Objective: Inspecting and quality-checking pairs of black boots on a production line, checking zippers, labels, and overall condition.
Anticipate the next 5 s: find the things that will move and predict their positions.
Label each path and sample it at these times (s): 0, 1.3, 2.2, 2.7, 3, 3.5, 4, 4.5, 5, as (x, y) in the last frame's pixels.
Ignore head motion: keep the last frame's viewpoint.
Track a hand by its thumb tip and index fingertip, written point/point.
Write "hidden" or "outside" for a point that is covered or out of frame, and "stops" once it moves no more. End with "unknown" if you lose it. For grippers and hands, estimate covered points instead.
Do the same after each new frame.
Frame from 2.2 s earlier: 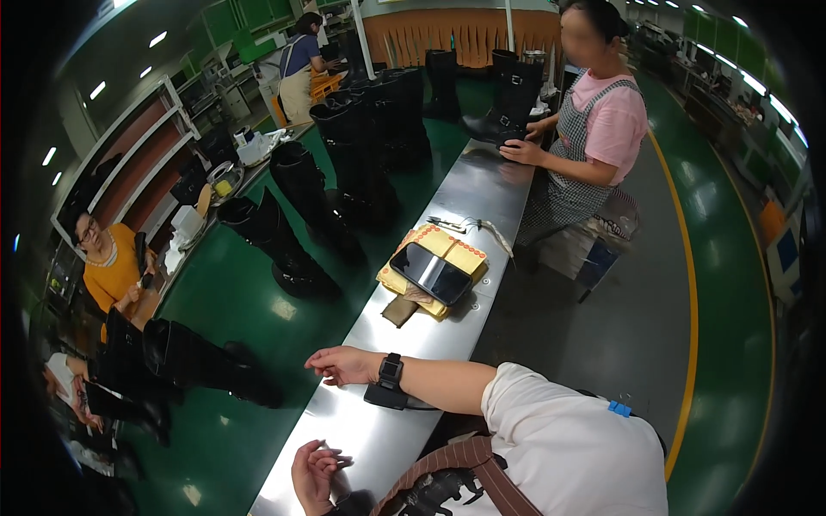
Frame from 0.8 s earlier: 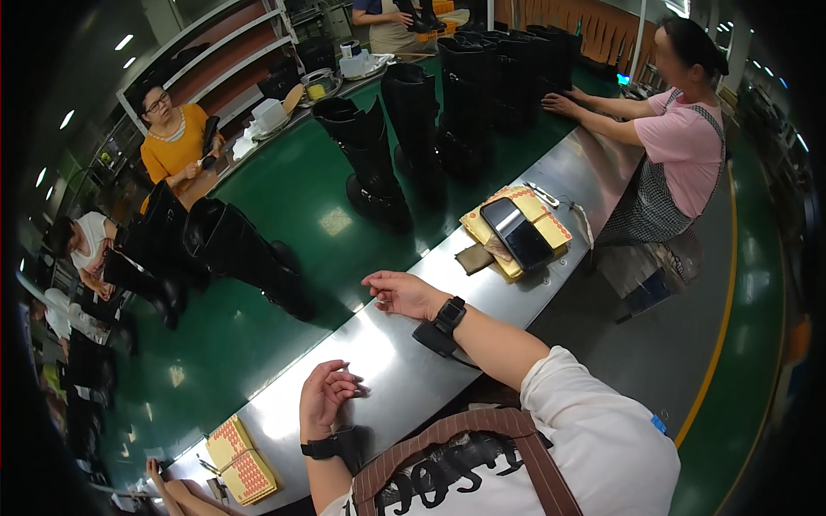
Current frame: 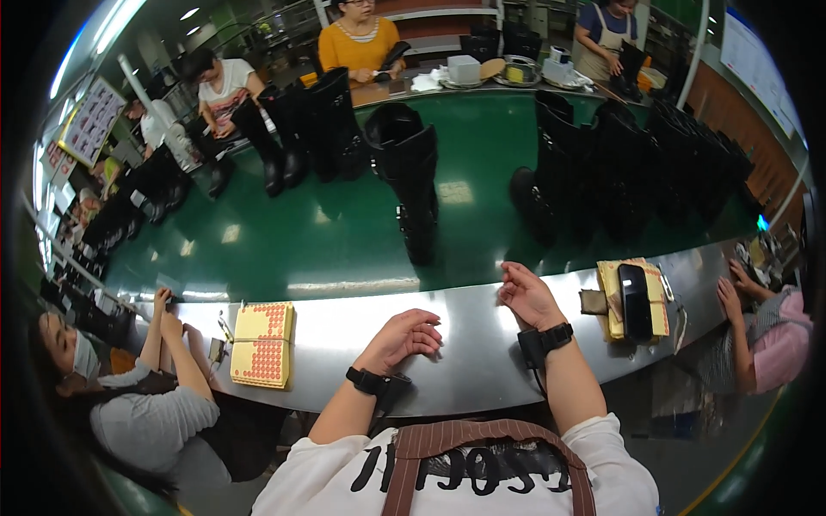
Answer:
tall black boot: (409, 181) (376, 199) (382, 112) stops
black buckled boot: (552, 168) (552, 168) (552, 168) (552, 168) (552, 168) (552, 168) (480, 172) (358, 184) (277, 211)
black buckled boot: (609, 168) (609, 168) (609, 168) (609, 168) (609, 168) (609, 168) (510, 166) (390, 177) (307, 201)
black quilted buckled boot: (665, 168) (665, 168) (665, 168) (665, 168) (665, 168) (665, 168) (665, 168) (665, 168) (613, 165)
black quilted buckled boot: (682, 177) (682, 177) (682, 177) (682, 177) (682, 177) (682, 177) (682, 177) (682, 177) (648, 161)
left hand: (424, 314)/(436, 322) (392, 222)/(389, 229) (503, 160)/(484, 152) (498, 270)/(499, 274) (485, 302)/(488, 307) (468, 313)/(474, 317) (524, 192)/(502, 176) (343, 146)/(317, 149) (266, 198)/(240, 202)
right hand: (514, 268)/(505, 265) (510, 267)/(501, 266) (514, 270)/(507, 267) (514, 268)/(506, 264) (514, 267)/(505, 264) (601, 165)/(628, 163) (504, 213)/(507, 187) (566, 233)/(567, 222) (624, 183)/(651, 172)

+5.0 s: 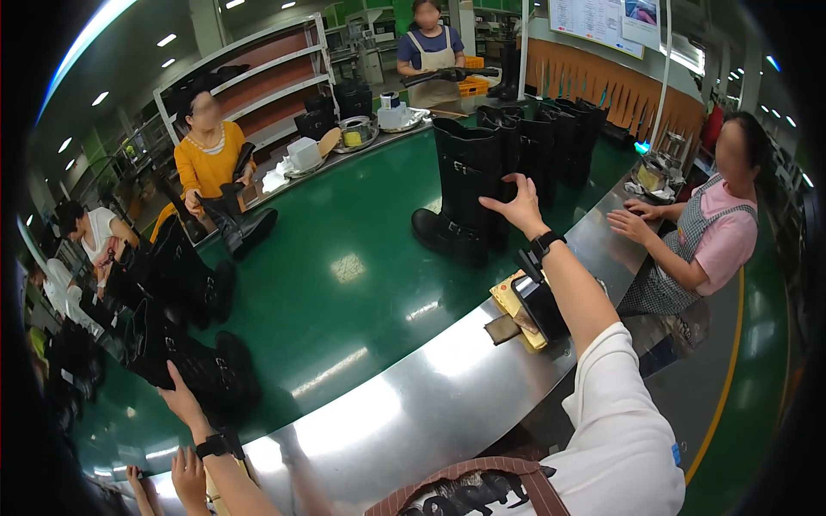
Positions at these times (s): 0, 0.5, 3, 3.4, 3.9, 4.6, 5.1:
black buckled boot: (183, 372) (153, 386) hidden hidden hidden hidden hidden
black quilted buckled boot: (465, 193) (429, 233) (407, 457) (366, 488) (298, 428) (303, 420) (314, 415)
black quilted buckled boot: (501, 168) (440, 196) (428, 410) (428, 410) (469, 367) (473, 340) (483, 330)
left hand: (169, 362)/(150, 371) (249, 379)/(195, 372) outside outside (304, 457)/(266, 452) (297, 430)/(264, 428) (275, 418)/(249, 418)
right hand: (483, 204)/(507, 178) (427, 229)/(449, 227) outside (442, 498)/(424, 501) (528, 398)/(528, 372) (513, 292)/(528, 279) (497, 305)/(518, 264)

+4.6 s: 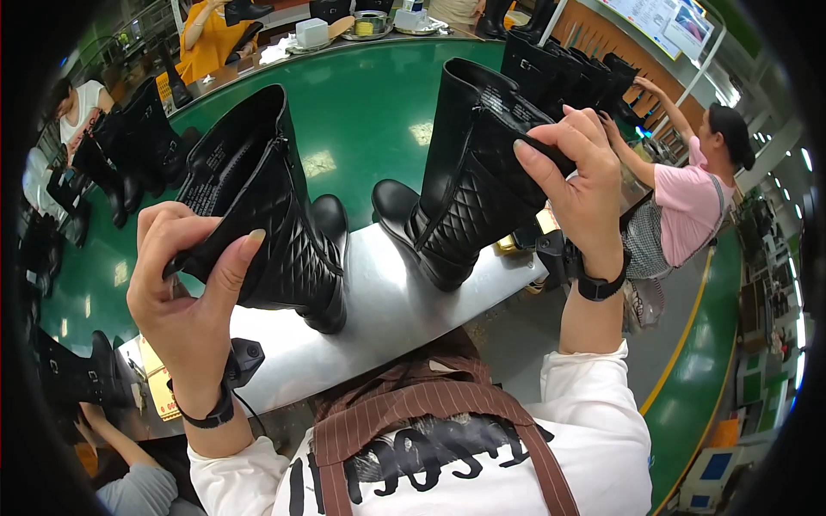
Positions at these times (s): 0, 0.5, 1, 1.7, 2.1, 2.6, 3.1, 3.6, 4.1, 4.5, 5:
black quilted buckled boot: (271, 219) (282, 214) (237, 249) (229, 272) (252, 274) (253, 277) (223, 239) (304, 214) (446, 283) (283, 166) (261, 147)
black quilted buckled boot: (471, 181) (487, 166) (495, 175) (472, 215) (462, 228) (468, 223) (265, 267) (392, 227) (455, 232) (356, 161) (345, 124)
left hand: (256, 243)/(220, 232) (234, 231)/(205, 223) (278, 320)/(197, 288) (307, 307)/(303, 280) (298, 296)/(320, 270) (314, 319)/(321, 280) (322, 280)/(312, 260) (346, 288)/(319, 244) (292, 237)/(329, 229) (274, 239)/(311, 220) (254, 240)/(280, 220)
right hand: (520, 147)/(535, 142) (502, 153)/(532, 118) (457, 275)/(467, 222) (421, 275)/(415, 252) (432, 276)/(400, 258) (437, 290)/(400, 275) (364, 274)/(379, 209) (385, 197)/(349, 209) (392, 204)/(356, 215) (382, 206)/(346, 218) (396, 197)/(371, 196)

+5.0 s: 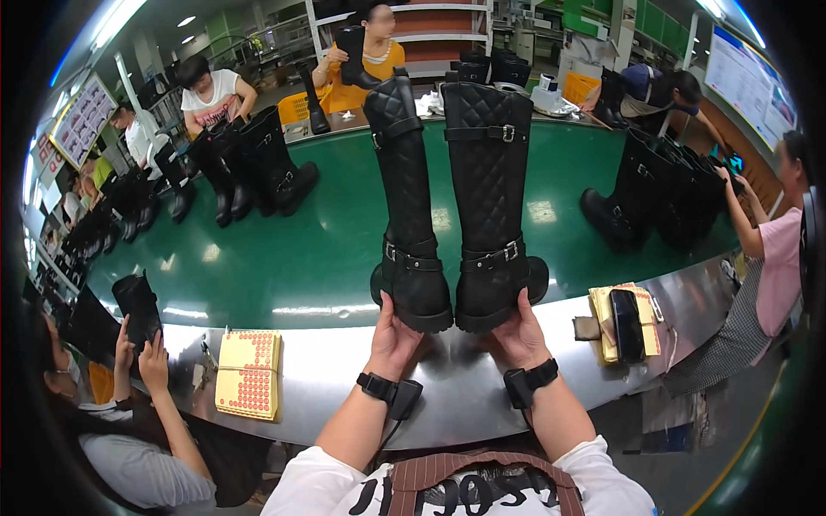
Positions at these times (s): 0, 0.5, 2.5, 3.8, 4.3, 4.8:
black quilted buckled boot: (407, 206) (416, 212) (413, 222) (395, 205) (358, 229) (484, 206)
black quilted buckled boot: (490, 206) (494, 207) (499, 218) (462, 204) (445, 230) (456, 321)
left hand: (381, 292)/(409, 279) (384, 291)/(411, 282) (383, 290)/(396, 281) (384, 295)/(426, 284) (418, 309)/(459, 307) (427, 316)/(461, 316)
right hand: (525, 288)/(500, 280) (528, 286)/(506, 277) (528, 282)/(508, 274) (510, 293)/(479, 288) (489, 337)/(497, 258) (484, 413)/(468, 364)

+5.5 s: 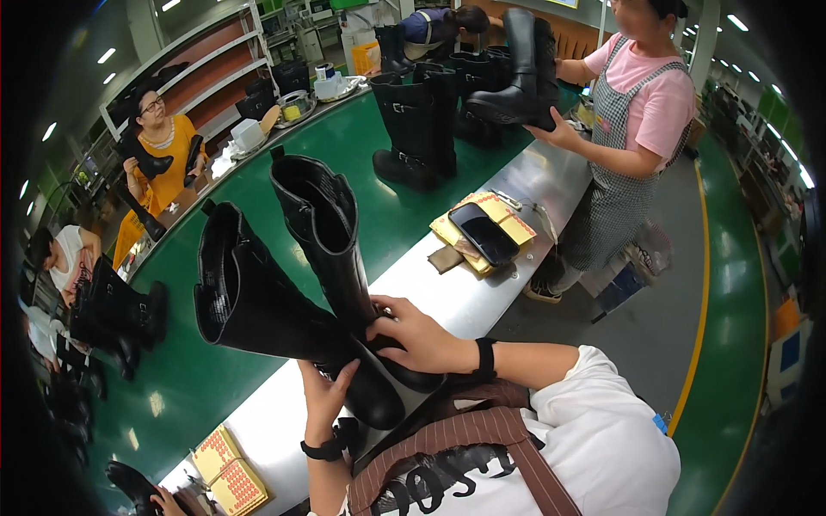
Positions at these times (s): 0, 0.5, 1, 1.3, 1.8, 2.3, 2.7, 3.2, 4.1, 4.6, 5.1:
black quilted buckled boot: (338, 264) (345, 270) (339, 269) (317, 267) (312, 268) (327, 313) (331, 315) (295, 312) (179, 292) (187, 210) (183, 220)
black quilted buckled boot: (287, 322) (291, 310) (283, 321) (272, 318) (265, 316) (296, 330) (295, 330) (249, 313) (151, 310) (168, 227) (168, 237)
left hand: (358, 365)/(313, 336) (396, 416)/(317, 367) (394, 415)/(318, 368) (380, 413)/(304, 364) (378, 411)/(305, 363) (385, 419)/(303, 370) (339, 398)/(290, 373) (356, 337)/(302, 317) (184, 306)/(185, 333) (214, 236)/(194, 242) (250, 281)/(231, 269)
right hand: (385, 354)/(362, 319) (411, 389)/(412, 323) (404, 391)/(407, 325) (384, 391)/(390, 326) (384, 393)/(389, 327) (389, 386)/(388, 321) (402, 382)/(391, 323) (398, 402)/(382, 339) (428, 346)/(429, 343) (432, 350)/(431, 346) (431, 352)/(433, 349)

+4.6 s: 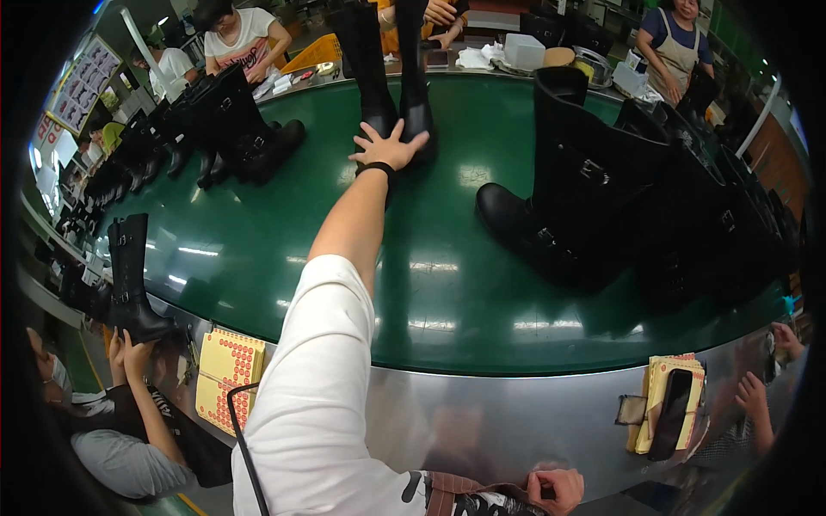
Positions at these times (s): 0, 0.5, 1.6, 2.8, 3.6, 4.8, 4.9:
black quilted buckled boot: (414, 77) (400, 85) (400, 85) (401, 83) (382, 213) (304, 403) (320, 438)
black quilted buckled boot: (372, 77) (357, 92) stops
small brown cleaning pad: hidden hidden hidden hidden hidden (674, 430) (627, 464)
left hand: (424, 129)/(393, 114) (429, 215)/(416, 180) (484, 432)/(474, 434) (419, 148)/(380, 139) (384, 345)/(347, 271) (381, 376)/(432, 375) (410, 401)/(461, 396)
right hand: (537, 475)/(542, 475) (534, 473)/(539, 476) (536, 463)/(541, 467) (526, 479)/(534, 483) (532, 470)/(538, 472) (681, 434)/(676, 423) (653, 462)/(639, 449)

